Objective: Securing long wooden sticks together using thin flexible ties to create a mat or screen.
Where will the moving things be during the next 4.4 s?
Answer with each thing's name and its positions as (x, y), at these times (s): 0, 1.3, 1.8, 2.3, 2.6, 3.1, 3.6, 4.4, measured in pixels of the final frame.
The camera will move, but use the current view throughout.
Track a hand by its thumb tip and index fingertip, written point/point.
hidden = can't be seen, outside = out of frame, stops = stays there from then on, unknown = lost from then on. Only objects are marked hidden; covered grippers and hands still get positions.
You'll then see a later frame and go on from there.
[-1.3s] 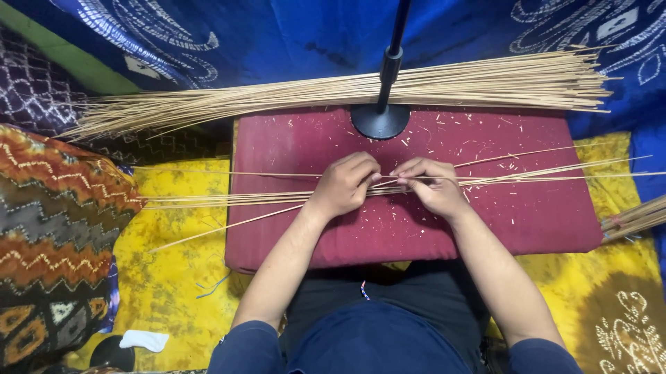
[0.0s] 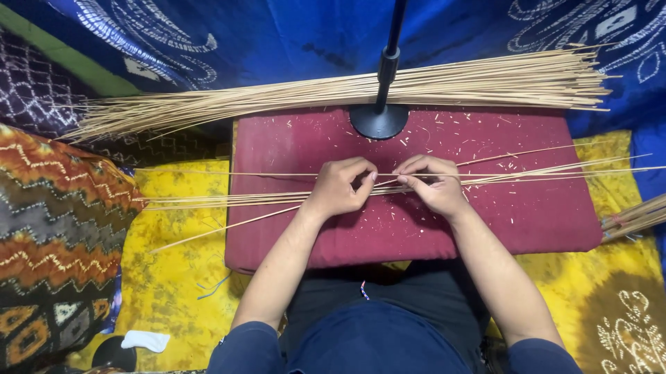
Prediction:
left hand: (374, 176)/(375, 177) (370, 168)/(373, 167) (368, 166)/(374, 165) (368, 165)/(373, 166) (367, 164)/(369, 167) (374, 163)/(373, 164) (370, 168)/(374, 169) (371, 169)/(374, 170)
right hand: (398, 177)/(402, 176) (403, 170)/(408, 170) (403, 169)/(408, 169) (400, 171)/(406, 171) (400, 173)/(405, 173) (410, 167)/(415, 166) (406, 170)/(411, 170) (405, 170)/(410, 170)

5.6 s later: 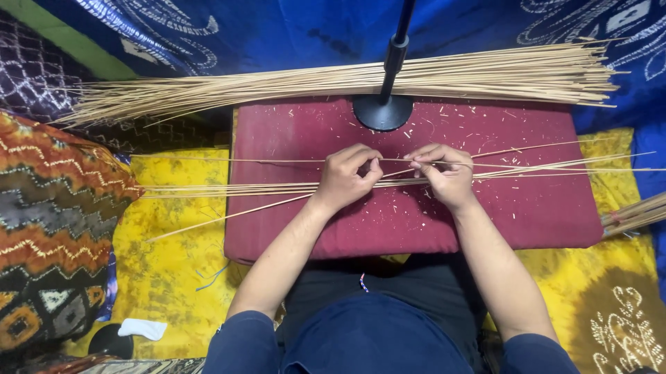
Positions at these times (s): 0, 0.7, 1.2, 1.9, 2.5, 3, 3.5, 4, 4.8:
thin wooden stick: (393, 159) (394, 159) (392, 159) (391, 159) (390, 159) (394, 163) (407, 136) (402, 143) (383, 147)
left hand: (374, 158)/(380, 160) (375, 159)/(380, 155) (374, 156)/(379, 156) (360, 161)/(376, 156) (364, 155)/(371, 154) (385, 161)/(376, 162) (364, 140)/(349, 147) (371, 145)/(363, 150) (370, 148)/(359, 154)
right hand: (410, 161)/(415, 161) (412, 159)/(418, 161) (411, 160)/(416, 160) (407, 161)/(412, 161) (413, 160)/(419, 158) (402, 166)/(404, 162) (467, 122)/(464, 124) (444, 130)/(443, 132) (451, 130)/(451, 131)

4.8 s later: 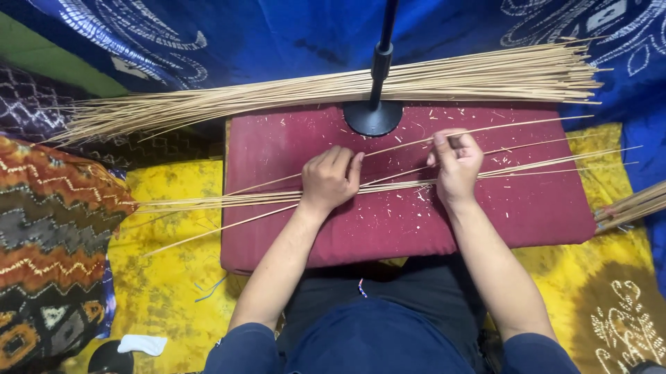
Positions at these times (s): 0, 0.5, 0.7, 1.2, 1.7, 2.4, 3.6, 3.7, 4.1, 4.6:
thin wooden stick: (373, 154) (375, 160) (370, 156) (370, 160) (373, 161) (392, 160) stops
left hand: (359, 155)/(350, 161) (371, 161)/(357, 164) (368, 160)/(354, 163) (371, 161)/(358, 164) (373, 163)/(361, 166) (385, 162)/(382, 162) (388, 167)/(390, 169) (387, 167)/(391, 170) (377, 160)/(386, 161) (388, 161)/(391, 159)
right hand: (439, 134)/(438, 135) (400, 155)/(403, 152) (438, 133)/(437, 134) (410, 149)/(413, 148) (439, 133)/(439, 139) (424, 149)/(426, 149) (425, 150)/(430, 152) (424, 150)/(429, 151) (435, 143)/(439, 146) (436, 141)/(439, 144)

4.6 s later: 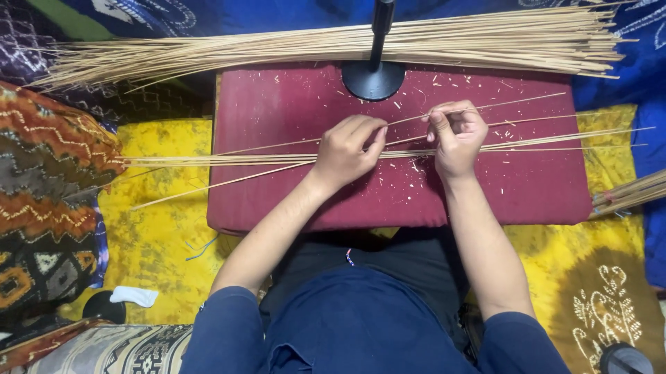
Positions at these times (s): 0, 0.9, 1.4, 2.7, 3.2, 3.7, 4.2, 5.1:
left hand: (380, 128)/(383, 125) (380, 126)/(384, 123) (381, 123)/(380, 122) (374, 133)/(383, 130) (370, 141)/(379, 137) (378, 134)/(376, 131) (375, 131)/(371, 131) (377, 134)/(370, 134)
right hand: (433, 109)/(436, 113) (431, 111)/(437, 108) (459, 111)/(524, 108) (397, 133)/(390, 132) (392, 133)/(383, 124) (404, 132)/(392, 126) (409, 131)/(407, 132) (406, 131)/(398, 131)

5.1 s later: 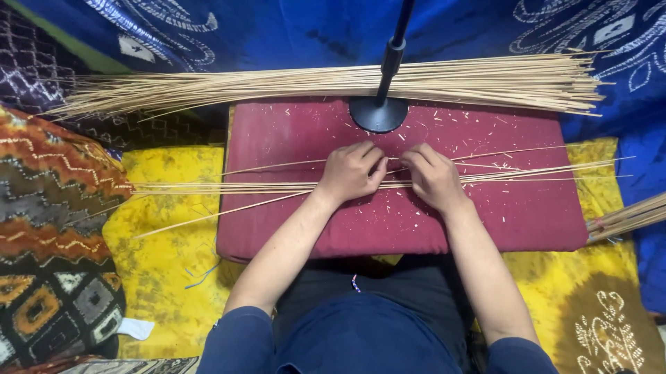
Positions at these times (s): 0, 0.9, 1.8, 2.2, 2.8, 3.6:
thin wooden stick: (387, 159) (360, 134) (345, 134) (347, 135) (351, 137) (354, 138)
left hand: (382, 160)/(376, 159) (363, 131)/(360, 135) (344, 129)/(342, 145) (346, 132)/(343, 148) (348, 135)/(343, 150) (349, 137)/(346, 154)
right hand: (409, 157)/(402, 157) (401, 150)/(411, 127) (401, 153)/(405, 132) stops

